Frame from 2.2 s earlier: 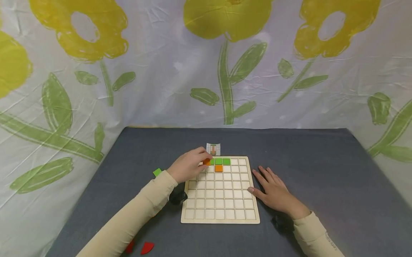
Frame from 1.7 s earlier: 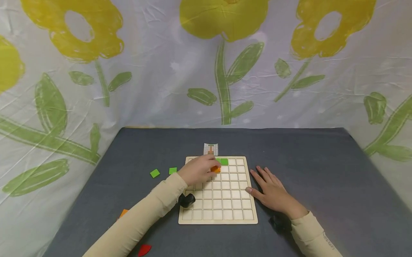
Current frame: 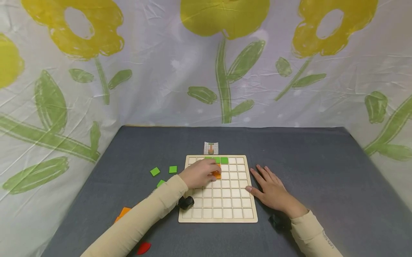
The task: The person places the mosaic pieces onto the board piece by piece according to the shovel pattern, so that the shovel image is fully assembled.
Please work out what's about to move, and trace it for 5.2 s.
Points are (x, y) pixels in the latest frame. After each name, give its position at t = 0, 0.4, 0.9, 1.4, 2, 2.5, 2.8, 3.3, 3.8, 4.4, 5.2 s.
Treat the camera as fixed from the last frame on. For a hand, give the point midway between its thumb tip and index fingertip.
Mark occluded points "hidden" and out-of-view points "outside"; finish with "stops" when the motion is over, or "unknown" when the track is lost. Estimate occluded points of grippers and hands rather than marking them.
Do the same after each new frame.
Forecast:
orange square tile: hidden hidden (148, 211) (148, 211) (147, 211) (149, 209) (150, 206) (165, 189) (183, 184) (206, 183) (216, 183)
left hand: (214, 176) (198, 175) (163, 186) (151, 207) (147, 213) (147, 210) (149, 206) (165, 190) (182, 185) (203, 183) (213, 184)

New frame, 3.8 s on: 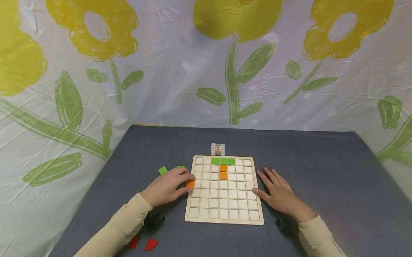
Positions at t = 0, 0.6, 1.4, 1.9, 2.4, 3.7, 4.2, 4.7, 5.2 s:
orange square tile: (191, 183) (212, 183) (223, 184) stops
left hand: (190, 185) (210, 183) (220, 184) (221, 185) (222, 183) (150, 197) (144, 205) (140, 205) (139, 204)

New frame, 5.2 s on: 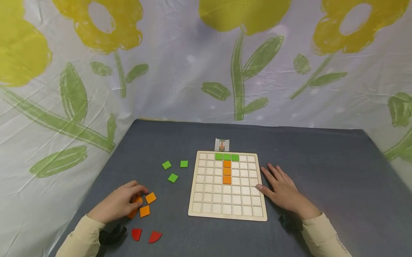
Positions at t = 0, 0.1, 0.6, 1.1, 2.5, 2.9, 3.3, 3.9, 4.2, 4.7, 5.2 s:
orange square tile: (138, 201) (138, 199) (153, 185) (186, 180) (218, 188) stops
left hand: (143, 198) (144, 196) (156, 186) (187, 180) (220, 186) (219, 189) (207, 186) (159, 188) (153, 197) stops

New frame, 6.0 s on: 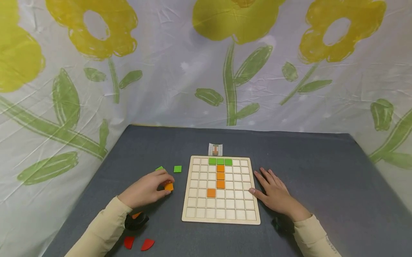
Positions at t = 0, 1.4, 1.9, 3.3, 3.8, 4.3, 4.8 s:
orange square tile: (169, 187) (218, 192) stops
orange square tile: (123, 220) (123, 220) (123, 220) (123, 220) (123, 218) (124, 214) (144, 192)
left hand: (169, 188) (217, 192) (219, 195) (136, 206) (129, 216) (126, 215) (144, 193)

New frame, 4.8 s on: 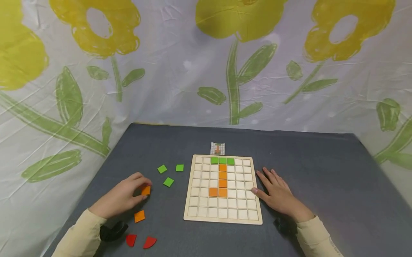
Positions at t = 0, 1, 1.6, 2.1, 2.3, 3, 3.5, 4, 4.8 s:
orange square tile: (146, 191) (205, 183) (227, 188) (232, 192) stops
left hand: (147, 191) (204, 183) (225, 189) (230, 193) (230, 193) (227, 192) (183, 183) (147, 215) (143, 212)

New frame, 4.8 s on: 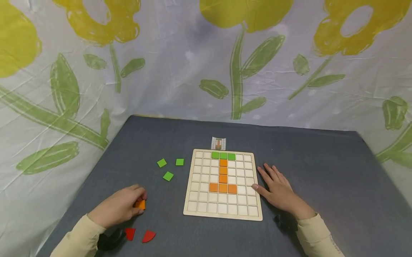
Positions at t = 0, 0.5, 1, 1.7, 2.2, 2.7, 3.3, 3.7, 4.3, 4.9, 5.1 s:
orange square tile: (140, 205) (156, 195) (183, 181) (219, 195) (223, 199) stops
green square tile: (162, 163) (162, 163) (162, 163) (162, 163) (162, 163) (162, 163) (162, 163) (162, 163) (162, 164) (179, 169) (188, 174)
left hand: (143, 207) (158, 196) (183, 181) (217, 195) (222, 201) (221, 200) (175, 164) (161, 161) (162, 163) (177, 168) (186, 173)

